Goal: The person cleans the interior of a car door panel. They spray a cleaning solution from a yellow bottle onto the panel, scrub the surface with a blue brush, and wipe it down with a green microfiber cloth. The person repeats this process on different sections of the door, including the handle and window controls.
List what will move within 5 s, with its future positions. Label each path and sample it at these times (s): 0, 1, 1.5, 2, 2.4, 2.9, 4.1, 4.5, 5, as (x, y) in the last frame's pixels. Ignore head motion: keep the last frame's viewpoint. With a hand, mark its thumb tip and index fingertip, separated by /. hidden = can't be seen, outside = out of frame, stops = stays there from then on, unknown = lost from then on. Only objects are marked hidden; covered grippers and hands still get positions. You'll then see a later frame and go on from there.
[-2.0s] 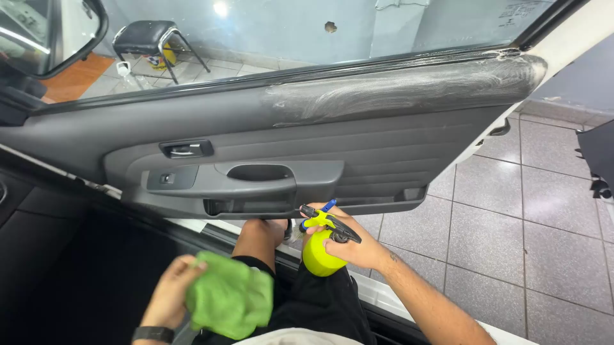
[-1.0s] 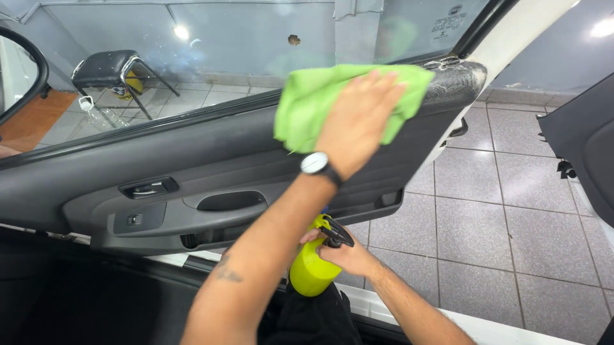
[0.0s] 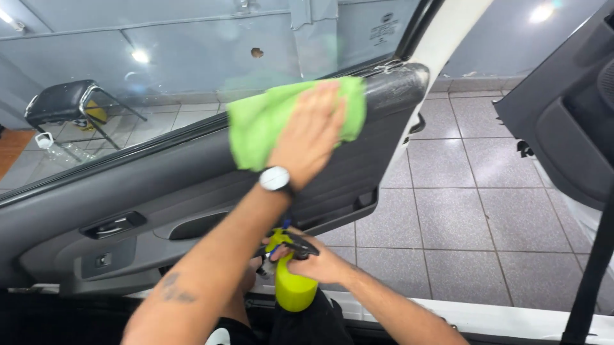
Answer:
green microfiber cloth: (288, 117) (265, 125) (344, 89) (358, 94) (351, 92) (346, 98) (369, 117) (370, 117) (340, 128)
yellow spray bottle: (295, 278) (293, 279) (289, 297) (291, 292) (290, 293) (291, 293) (289, 297) (295, 292) (297, 290)
blue detailing brush: (280, 233) (275, 225) hidden hidden hidden (263, 254) hidden hidden (268, 246)
left hand: (342, 127)/(347, 100) (320, 143)/(322, 103) (394, 90)/(400, 61) (396, 115)/(429, 93) (408, 116)/(422, 101) (389, 121)/(417, 107) (384, 70)/(406, 69) (374, 68)/(386, 76) (344, 90)/(344, 82)
right hand: (284, 264)/(268, 255) (277, 265)/(263, 238) (264, 285)/(261, 271) (274, 280)/(258, 266) (266, 283)/(247, 262) (271, 284)/(248, 261) (261, 288)/(242, 262) (271, 282)/(247, 259) (274, 279)/(254, 256)

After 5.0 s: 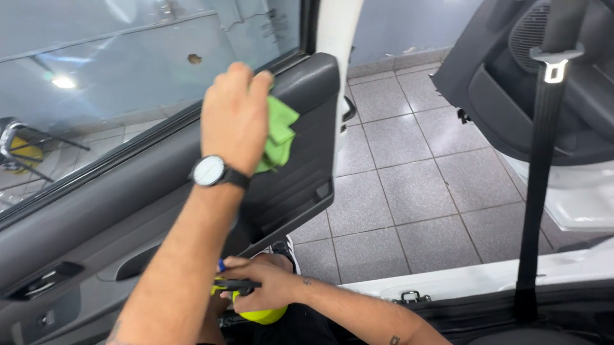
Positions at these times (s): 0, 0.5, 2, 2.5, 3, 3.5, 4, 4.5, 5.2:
green microfiber cloth: (269, 132) (107, 210) (66, 257) (196, 150) (232, 124) (302, 93) (312, 70) (280, 115) (179, 131)
yellow spray bottle: (259, 305) (253, 298) (253, 305) (260, 301) (260, 300) (261, 303) (261, 300) (265, 303) (258, 292)
blue detailing brush: (222, 267) (224, 260) (226, 261) (225, 260) (224, 259) (224, 263) (223, 266) (223, 269) (236, 252)
left hand: (262, 93)/(263, 84) (135, 167)/(147, 149) (46, 219)/(54, 206) (261, 99)/(271, 88) (263, 116)/(261, 87) (345, 107)/(353, 92) (336, 106)/(357, 79) (307, 138)/(327, 111) (216, 150)/(232, 116)
right hand: (233, 300)/(207, 282) (236, 288)/(220, 292) (242, 295)/(219, 289) (234, 287)/(226, 281) (236, 287)/(219, 282) (232, 295)/(223, 288) (236, 297)/(209, 288) (240, 300)/(216, 288) (251, 282)/(230, 276)

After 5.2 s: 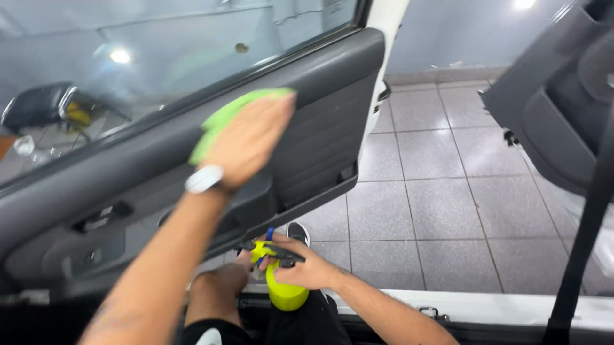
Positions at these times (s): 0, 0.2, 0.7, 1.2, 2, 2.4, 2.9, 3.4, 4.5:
green microfiber cloth: (235, 117) (266, 80) (149, 239) outside outside outside outside outside outside
yellow spray bottle: (286, 282) (290, 279) (287, 279) (251, 322) outside stops
blue detailing brush: (268, 240) (272, 241) (269, 245) (228, 328) (196, 298) (256, 233) (281, 235) (298, 246) (305, 233)
left hand: (265, 140)/(286, 109) (287, 92)/(301, 65) (124, 228)/(124, 217) outside outside/(117, 337) outside outside outside outside
right hand: (279, 271)/(260, 261) (287, 268)/(262, 252) (279, 274)/(262, 263) outside outside/(181, 316) (241, 258)/(231, 254) (258, 241)/(248, 240) (269, 242)/(257, 236) (265, 228)/(258, 221)

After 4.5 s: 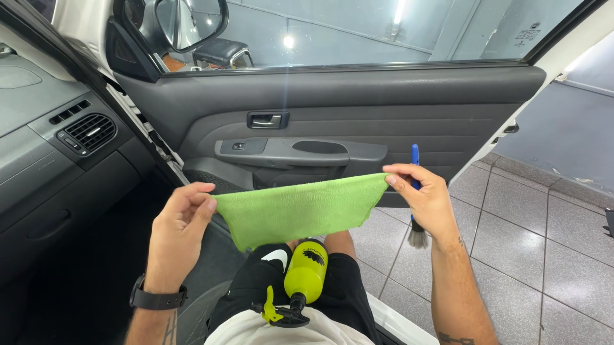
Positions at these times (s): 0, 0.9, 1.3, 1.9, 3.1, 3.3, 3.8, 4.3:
green microfiber cloth: (299, 211) (304, 209) (303, 225) (312, 231) (135, 300) (135, 300) hidden hidden
yellow spray bottle: (304, 274) (304, 274) (304, 274) (304, 274) (304, 274) (304, 274) (310, 247) (260, 249)
blue detailing brush: (416, 196) (416, 197) (409, 208) (344, 229) (297, 227) (296, 216) (325, 223) (316, 211)
left hand: (213, 206)/(215, 190) (224, 217)/(224, 210) (224, 214)/(225, 209) (298, 212)/(290, 198) (223, 301)/(233, 275) (282, 309)/(297, 274) (316, 255)/(293, 218) (239, 225)/(240, 234)
right hand: (389, 177)/(384, 171) (385, 183)/(383, 173) (382, 195)/(384, 195) (330, 219)/(311, 201) (306, 232)/(273, 215) (301, 224)/(268, 212) (322, 232)/(301, 217) (292, 237)/(295, 210)

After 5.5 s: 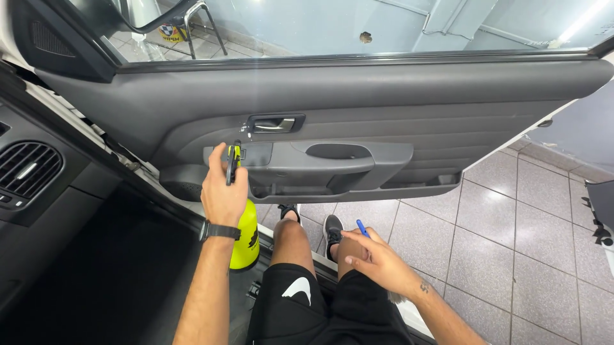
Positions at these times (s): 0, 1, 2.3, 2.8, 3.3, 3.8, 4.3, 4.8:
yellow spray bottle: (241, 228) (214, 233) (186, 241) (181, 246) (180, 251) (189, 252) (203, 252) (224, 251)
left hand: (238, 170)/(228, 152) (206, 173)/(199, 163) (165, 179)/(163, 171) (160, 188)/(158, 183) (153, 196)/(153, 191) (167, 197)/(164, 190) (185, 192)/(180, 184) (213, 184)/(206, 172)
right hand: (348, 259)/(340, 232) (353, 249)/(349, 223) (350, 251)/(347, 224) (348, 253)/(344, 226) (347, 252)/(345, 226) (347, 250)/(344, 226) (353, 248)/(350, 223) (362, 252)/(357, 225)

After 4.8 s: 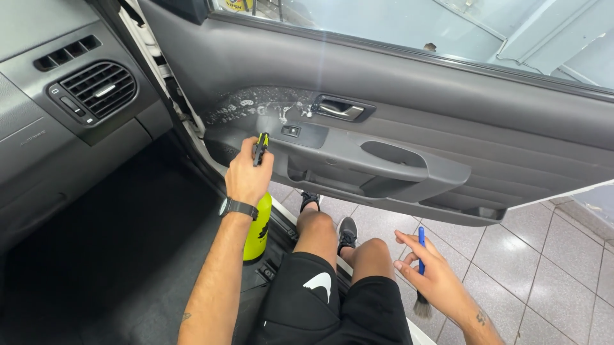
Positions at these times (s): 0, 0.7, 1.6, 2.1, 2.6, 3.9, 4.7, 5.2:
yellow spray bottle: (256, 222) (254, 214) (219, 217) (184, 260) (183, 253) stops
blue detailing brush: (421, 271) (430, 272) (410, 257) (354, 227) (278, 211) (187, 155) (201, 151) (241, 163)
left hand: (265, 153)/(258, 140) (254, 149)/(249, 136) (215, 165)/(204, 151) (190, 279)/(160, 261) (293, 209)/(292, 211) (200, 142)/(204, 136) (211, 142)/(220, 140) (239, 150)/(249, 151)
right hand: (397, 262)/(395, 233) (406, 264)/(405, 234) (410, 255)/(389, 230) (360, 233)/(334, 218) (289, 229)/(272, 234) (300, 225)/(299, 227) stops

